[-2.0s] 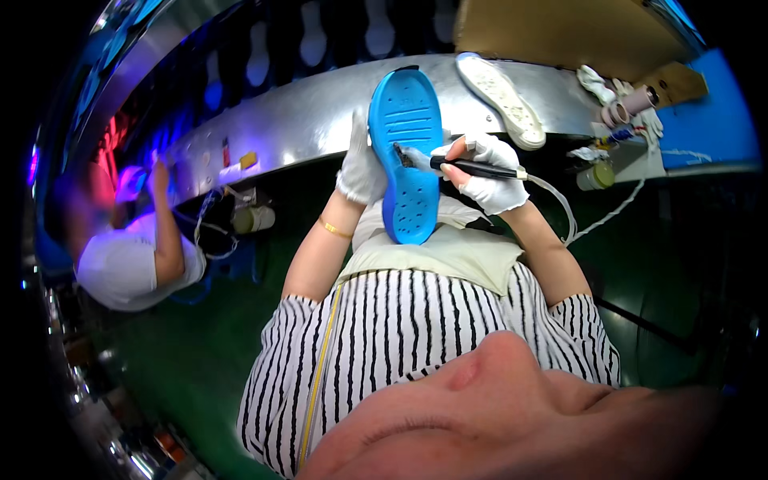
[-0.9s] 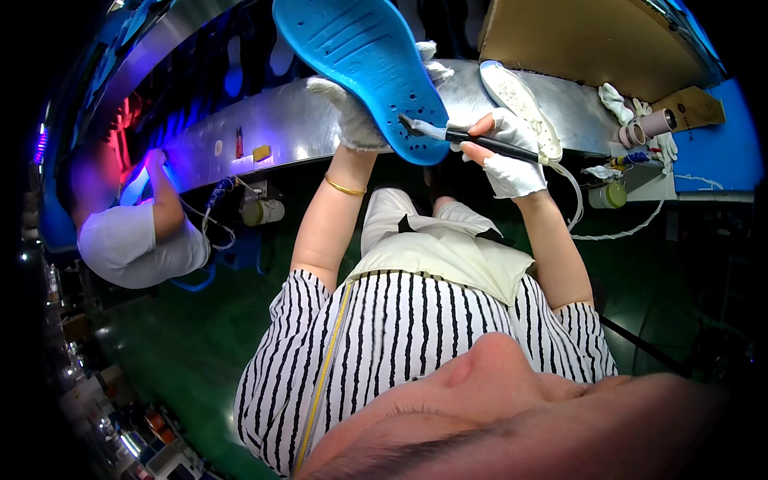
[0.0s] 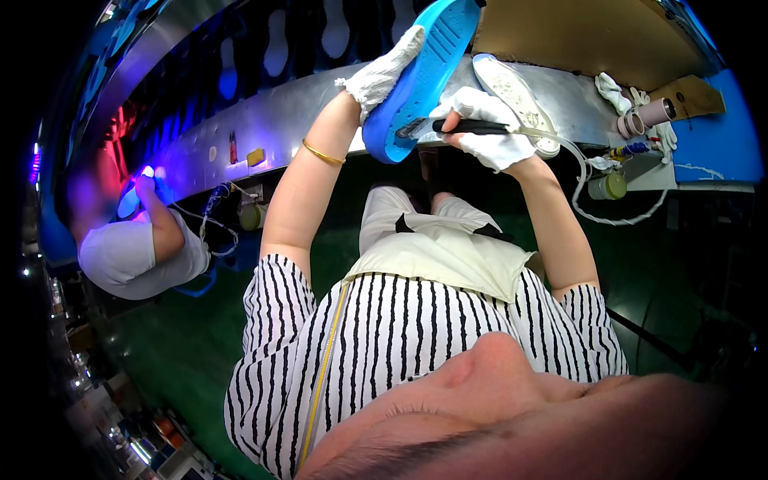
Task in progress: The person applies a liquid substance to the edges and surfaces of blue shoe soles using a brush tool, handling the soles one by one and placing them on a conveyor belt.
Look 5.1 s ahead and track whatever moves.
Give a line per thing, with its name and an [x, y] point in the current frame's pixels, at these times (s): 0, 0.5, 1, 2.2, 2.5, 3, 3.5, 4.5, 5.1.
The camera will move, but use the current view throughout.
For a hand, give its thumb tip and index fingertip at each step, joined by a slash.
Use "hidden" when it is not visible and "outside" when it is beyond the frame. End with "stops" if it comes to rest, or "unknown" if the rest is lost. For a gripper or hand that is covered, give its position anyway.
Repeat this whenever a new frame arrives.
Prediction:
black-handled brush with hose: [458, 126] [471, 120] [487, 120] [456, 154] [478, 123] [468, 137] [457, 152] [471, 138] [514, 129]
blue shoe sole: [422, 82] [409, 68] [390, 108] [419, 119] [412, 107] [409, 77] [406, 67] [496, 89] [500, 114]
left hand: [421, 34]/[432, 55] [395, 26]/[418, 50] [349, 94]/[390, 86] [367, 82]/[418, 74] [347, 91]/[407, 73] [338, 85]/[404, 56] [330, 69]/[400, 32] [413, 31]/[446, 48] [460, 61]/[465, 84]
right hand: [450, 140]/[449, 131] [464, 132]/[464, 125] [470, 120]/[479, 111] [440, 153]/[443, 136] [462, 124]/[464, 117] [450, 139]/[455, 130] [446, 159]/[446, 149] [467, 148]/[463, 142] [502, 142]/[501, 136]

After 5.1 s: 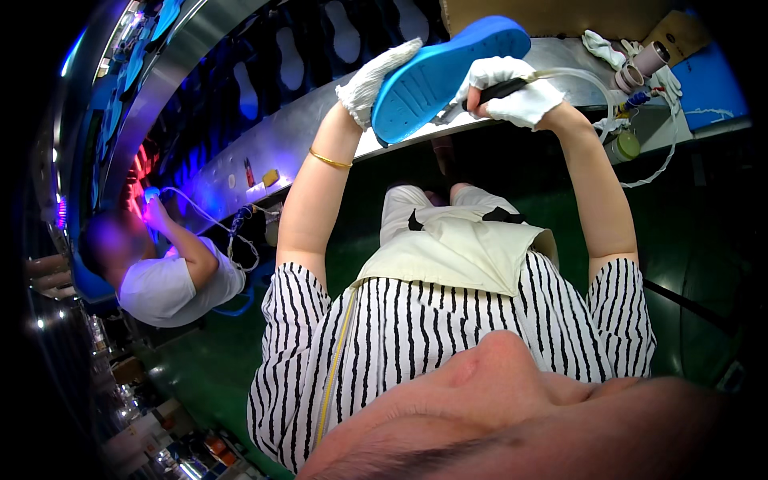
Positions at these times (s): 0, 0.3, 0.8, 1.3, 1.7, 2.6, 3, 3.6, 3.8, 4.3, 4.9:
black-handled brush with hose: [486, 96] [448, 139] [449, 82] [457, 22] [454, 33] [512, 71] [499, 88] [495, 94] [511, 98] [432, 82] [424, 132]
blue shoe sole: [439, 74] [394, 48] [386, 57] [382, 52] [371, 43] outside [120, 29] [120, 29] [120, 29] hidden hidden
blue shoe sole: hidden hidden hidden hidden outside outside outside [337, 195] [370, 176] [411, 144] [394, 143]
left hand: [416, 45]/[435, 68] [352, 48]/[408, 42] [352, 68]/[400, 52] [345, 64]/[408, 48] [336, 54]/[389, 45] outside outside [247, 78]/[270, 118] [294, 112]/[360, 88] [334, 103]/[391, 72] [322, 103]/[383, 82]
right hand: [478, 112]/[474, 106] [430, 149]/[430, 139] [425, 88]/[426, 84] [437, 23]/[436, 20] [441, 48]/[437, 40] [498, 85]/[505, 73] [488, 95]/[493, 86] [478, 98]/[481, 88] [495, 101]/[501, 89] [413, 89]/[419, 73] [411, 143]/[408, 127]

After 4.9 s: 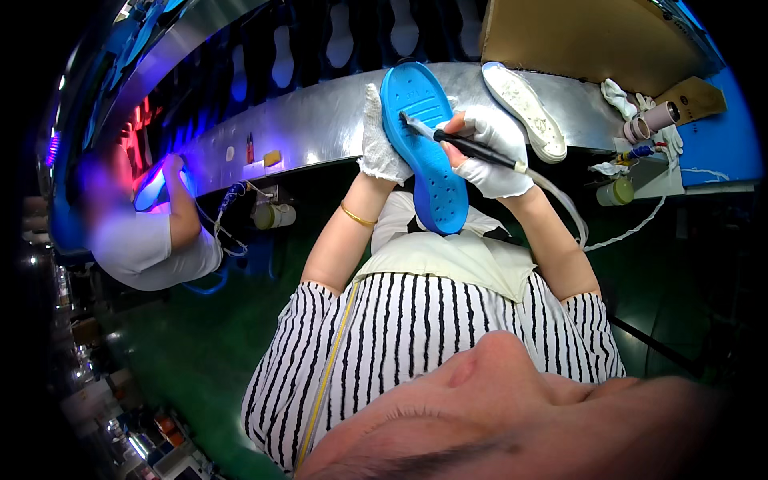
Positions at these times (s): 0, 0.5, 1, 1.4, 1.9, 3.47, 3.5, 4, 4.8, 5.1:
black-handled brush with hose: [460, 143] [477, 171] [468, 142] [472, 138] [472, 135] [501, 114] [502, 114] [493, 125] [460, 176] [499, 125]
blue shoe sole: [424, 146] [440, 149] [394, 86] [379, 66] [427, 66] [402, 109] [411, 112] [445, 141] [412, 106] [428, 93]
left hand: [360, 91]/[419, 86] [398, 125]/[447, 131] [344, 88]/[422, 57] [307, 90]/[404, 32] [362, 68]/[435, 52] [376, 80]/[420, 82] [385, 89]/[426, 87] [403, 102]/[445, 97] [352, 74]/[413, 61] [357, 87]/[436, 72]
right hand: [444, 150]/[447, 135] [466, 171]/[471, 164] [453, 153]/[455, 142] [460, 146]/[463, 137] [464, 149]/[462, 141] [483, 111]/[494, 105] [483, 112]/[494, 105] [472, 128]/[480, 116] [448, 178]/[452, 163] [481, 127]/[486, 119]

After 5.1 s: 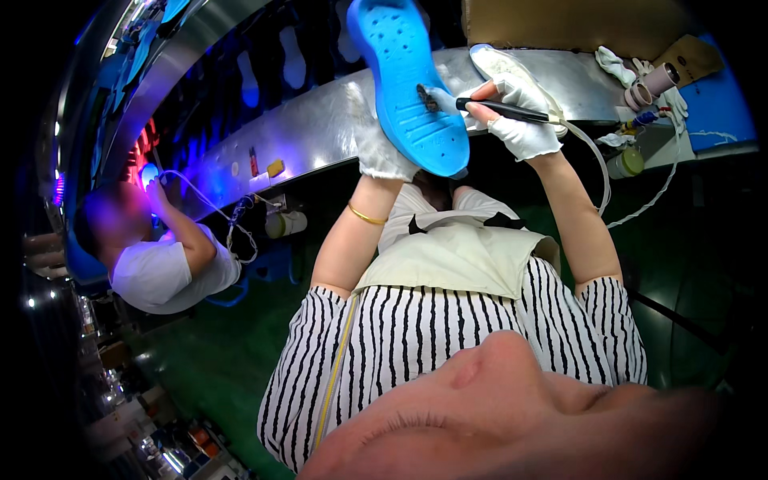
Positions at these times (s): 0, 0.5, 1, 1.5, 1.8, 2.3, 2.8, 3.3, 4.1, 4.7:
black-handled brush with hose: [487, 107] [472, 132] [464, 136] [476, 160] [473, 134] [492, 111] [508, 103] [506, 115] [506, 72] [491, 100]
blue shoe sole: [408, 84] [390, 68] [390, 59] [398, 57] [431, 51] [471, 79] [473, 65] [474, 47] [473, 53] [413, 58]
left hand: [339, 89]/[416, 62] [333, 91]/[396, 50] [325, 76]/[395, 36] [336, 62]/[411, 34] [371, 39]/[436, 36] [446, 47]/[466, 66] [428, 40]/[466, 56] [427, 30]/[478, 34] [431, 57]/[467, 51] [369, 59]/[425, 51]
right hand: [468, 111]/[473, 102] [451, 138]/[455, 132] [451, 146]/[453, 136] [464, 170]/[466, 157] [467, 141]/[469, 134] [486, 129]/[481, 120] [495, 116]/[495, 108] [495, 116]/[495, 110] [489, 71]/[491, 65] [480, 107]/[481, 97]

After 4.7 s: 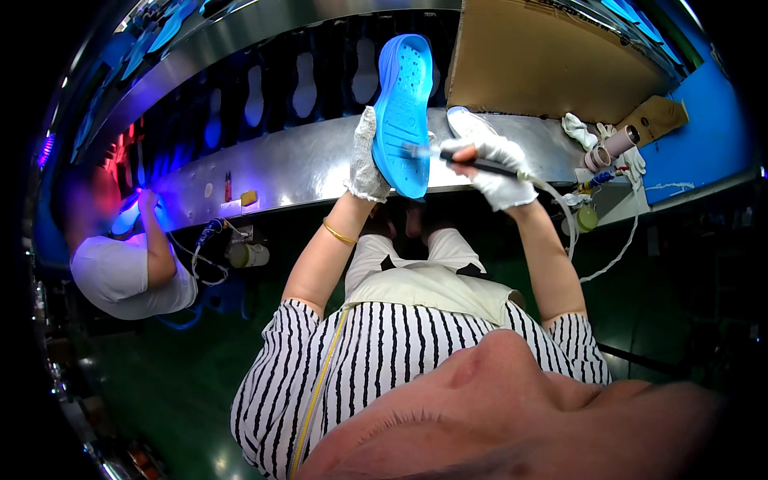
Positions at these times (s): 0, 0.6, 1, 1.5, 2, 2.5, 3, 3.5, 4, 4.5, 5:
black-handled brush with hose: [466, 161] [522, 145] [518, 143] [511, 147] [494, 156] [439, 146] [432, 188] [456, 208] [442, 196] [445, 184] [440, 183]
blue shoe sole: [403, 115] outside outside outside hidden hidden hidden hidden hidden hidden hidden
blue shoe sole: hidden outside outside outside [385, 207] [415, 191] [397, 190] [419, 195] [379, 144] [387, 115] [420, 132]
left hand: [365, 109]/[414, 110] outside outside outside [341, 112]/[385, 121] [358, 140]/[410, 130] [349, 139]/[396, 137] [380, 172]/[424, 179] [346, 138]/[404, 121] [331, 129]/[407, 99] [415, 101]/[427, 114]
right hand: [454, 166]/[457, 157] [507, 145]/[515, 139] [500, 147]/[511, 138] [496, 147]/[505, 134] [484, 155]/[494, 148] [421, 145]/[431, 138] [414, 196]/[420, 182] [442, 209]/[446, 203] [433, 200]/[435, 191] [436, 193]/[439, 184] [437, 194]/[434, 186]

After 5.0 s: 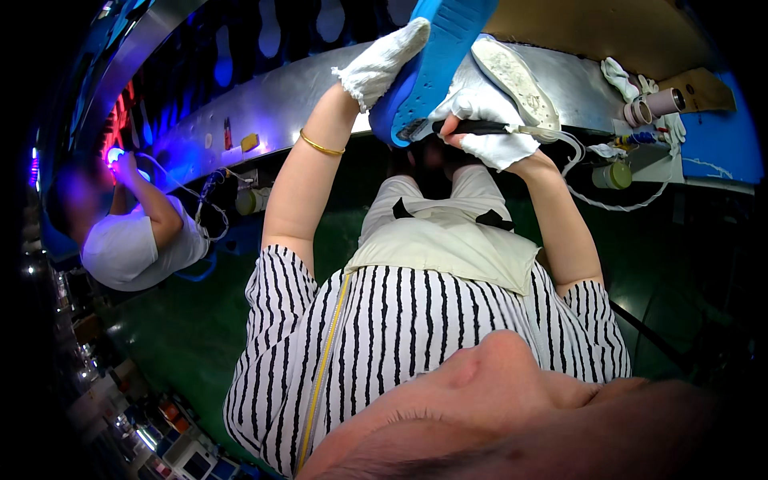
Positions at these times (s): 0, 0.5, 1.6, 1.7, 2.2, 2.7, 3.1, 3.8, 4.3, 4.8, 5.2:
black-handled brush with hose: [458, 127] [476, 97] [470, 121] [483, 113] [454, 152] [484, 111] [462, 141] [460, 139] [467, 132] [499, 127] [527, 125]
blue shoe sole: [434, 62] [425, 64] [432, 124] [430, 121] [410, 96] [423, 81] [411, 50] [398, 42] [438, 39] [482, 77] [481, 93]
left hand: [424, 28]/[442, 42] [443, 21]/[440, 40] [391, 82]/[434, 78] [386, 78]/[433, 76] [358, 62]/[416, 55] [361, 77]/[428, 65] [350, 66]/[416, 45] [331, 47]/[403, 23] [370, 24]/[426, 27] [460, 40]/[475, 61] [470, 51]/[480, 73]
right hand: [455, 139]/[451, 130] [468, 111]/[467, 104] [455, 115]/[462, 103] [459, 115]/[465, 103] [437, 150]/[440, 142] [469, 113]/[474, 106] [442, 146]/[448, 136] [449, 151]/[447, 141] [461, 140]/[464, 134] [491, 141]/[490, 134] [518, 139]/[517, 132]

